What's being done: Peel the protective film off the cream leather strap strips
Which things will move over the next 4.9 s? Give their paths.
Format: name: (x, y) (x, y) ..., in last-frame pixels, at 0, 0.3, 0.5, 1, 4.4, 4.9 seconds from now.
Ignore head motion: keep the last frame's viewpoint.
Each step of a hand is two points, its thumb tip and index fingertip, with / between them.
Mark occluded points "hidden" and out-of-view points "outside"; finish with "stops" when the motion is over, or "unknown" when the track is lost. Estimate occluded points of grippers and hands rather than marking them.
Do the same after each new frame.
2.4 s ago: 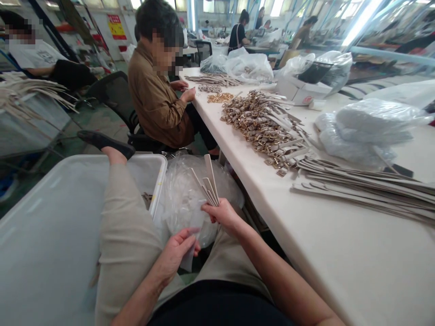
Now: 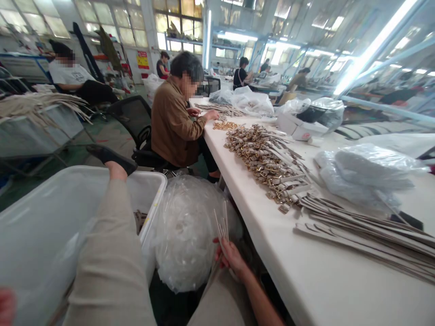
bunch of cream leather straps: (223, 230) (218, 248) (203, 258) (183, 275) (195, 301) (203, 286)
cream leather strap: hidden (199, 258) (177, 277) (153, 284) (145, 296) (144, 300)
translucent plastic film sleeve: hidden (66, 289) (85, 280) (89, 281) (129, 299) (135, 299)
right hand: (219, 234)/(211, 242) (208, 261)/(213, 279) (186, 283)/(195, 287) (170, 291)/(180, 297) (180, 310)/(174, 302) unknown

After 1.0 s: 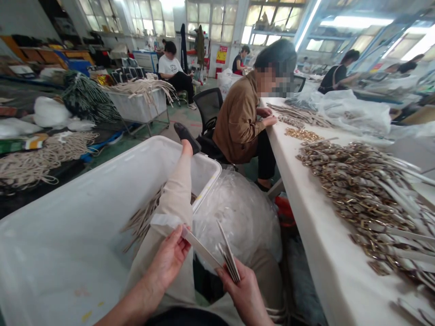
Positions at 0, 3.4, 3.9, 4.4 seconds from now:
bunch of cream leather straps: (230, 261) (256, 294) (263, 286) (268, 279)
cream leather strap: (203, 251) (205, 258) (198, 258) (181, 218)
translucent plastic film sleeve: (167, 221) (194, 252) (192, 254) (183, 212)
left hand: (182, 229)/(182, 227) (207, 263)/(201, 268) (178, 229)/(184, 227) (192, 214)/(194, 208)
right hand: (218, 267)/(224, 278) (241, 291)/(234, 280) unknown

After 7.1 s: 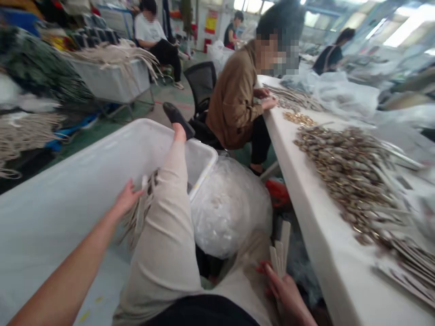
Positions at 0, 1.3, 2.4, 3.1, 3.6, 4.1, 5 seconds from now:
bunch of cream leather straps: (280, 254) (246, 222) (247, 210) (232, 216) (276, 230) (264, 220) (256, 210)
translucent plastic film sleeve: hidden hidden (257, 204) (248, 198) (242, 194) (258, 244) (242, 258)
right hand: (264, 261)/(259, 264) (236, 227)/(234, 228) (237, 218)/(231, 218) (230, 220)/(229, 220) (260, 230)/(250, 235) (251, 235)/(251, 241) (241, 221)/(241, 229)

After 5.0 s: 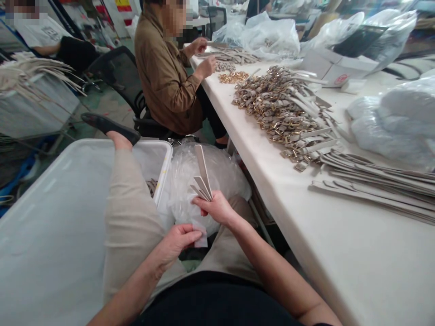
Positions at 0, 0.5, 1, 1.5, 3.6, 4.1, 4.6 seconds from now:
bunch of cream leather straps: (205, 184) (217, 194) (203, 193) (202, 192) hidden hidden (197, 223)
cream leather strap: hidden (207, 206) (192, 204) (192, 203) (151, 249) (156, 247) (160, 246)
translucent plastic film sleeve: (200, 232) (156, 187) (175, 192) (184, 198) (132, 251) (141, 248) (140, 246)
left hand: (205, 236)/(206, 237) (163, 189)/(164, 190) (179, 190)/(180, 193) (188, 197)/(189, 202) (139, 251)/(147, 244) (157, 243)/(159, 240) (162, 244)/(168, 239)
right hand: (192, 200)/(196, 207) (207, 206)/(203, 219) (190, 206)/(193, 220) (189, 204)/(193, 219) unknown

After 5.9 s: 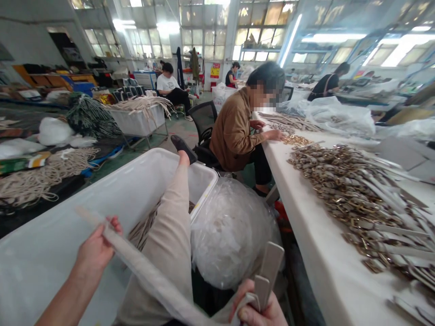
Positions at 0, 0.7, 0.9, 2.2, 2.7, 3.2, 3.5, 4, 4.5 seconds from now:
bunch of cream leather straps: hidden (307, 256) (289, 253) hidden hidden (275, 281) (260, 254) (251, 242) (265, 280)
cream leather strap: (153, 279) (236, 291) (238, 298) (4, 204) (131, 268) hidden hidden hidden hidden
translucent plastic film sleeve: (146, 272) (236, 291) (238, 298) (4, 204) (131, 268) hidden hidden hidden hidden
left hand: (114, 226)/(118, 217) (233, 288)/(231, 300) (243, 277)/(245, 275) outside/(16, 194) (144, 244)/(140, 247) (152, 204)/(150, 201) (171, 233)/(171, 219) (182, 244)/(183, 235) (246, 283)/(249, 296)

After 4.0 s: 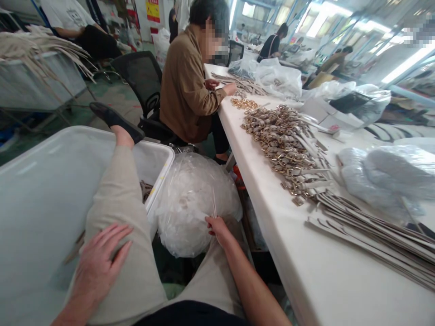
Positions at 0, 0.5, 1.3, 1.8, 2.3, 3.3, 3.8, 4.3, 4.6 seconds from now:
bunch of cream leather straps: (214, 208) (227, 239) (211, 210) (191, 214) (200, 208) (198, 233) (213, 215) (222, 205) (220, 202)
translucent plastic film sleeve: hidden (210, 242) (188, 260) (189, 255) (139, 245) (187, 253) (200, 256) (203, 234) (198, 248)
left hand: (132, 243)/(134, 231) (210, 250)/(214, 257) (189, 261)/(180, 278) (194, 254)/(190, 257) (140, 255)/(137, 257) (188, 256)/(193, 265) (171, 208)/(175, 212) unknown
right hand: (205, 215)/(205, 219) (211, 257)/(217, 272) (203, 223)/(202, 230) (191, 235)/(187, 228) (199, 215)/(201, 221) (196, 257)/(192, 251) (200, 241)/(199, 254) (206, 225)/(198, 232) (205, 222)/(199, 228)

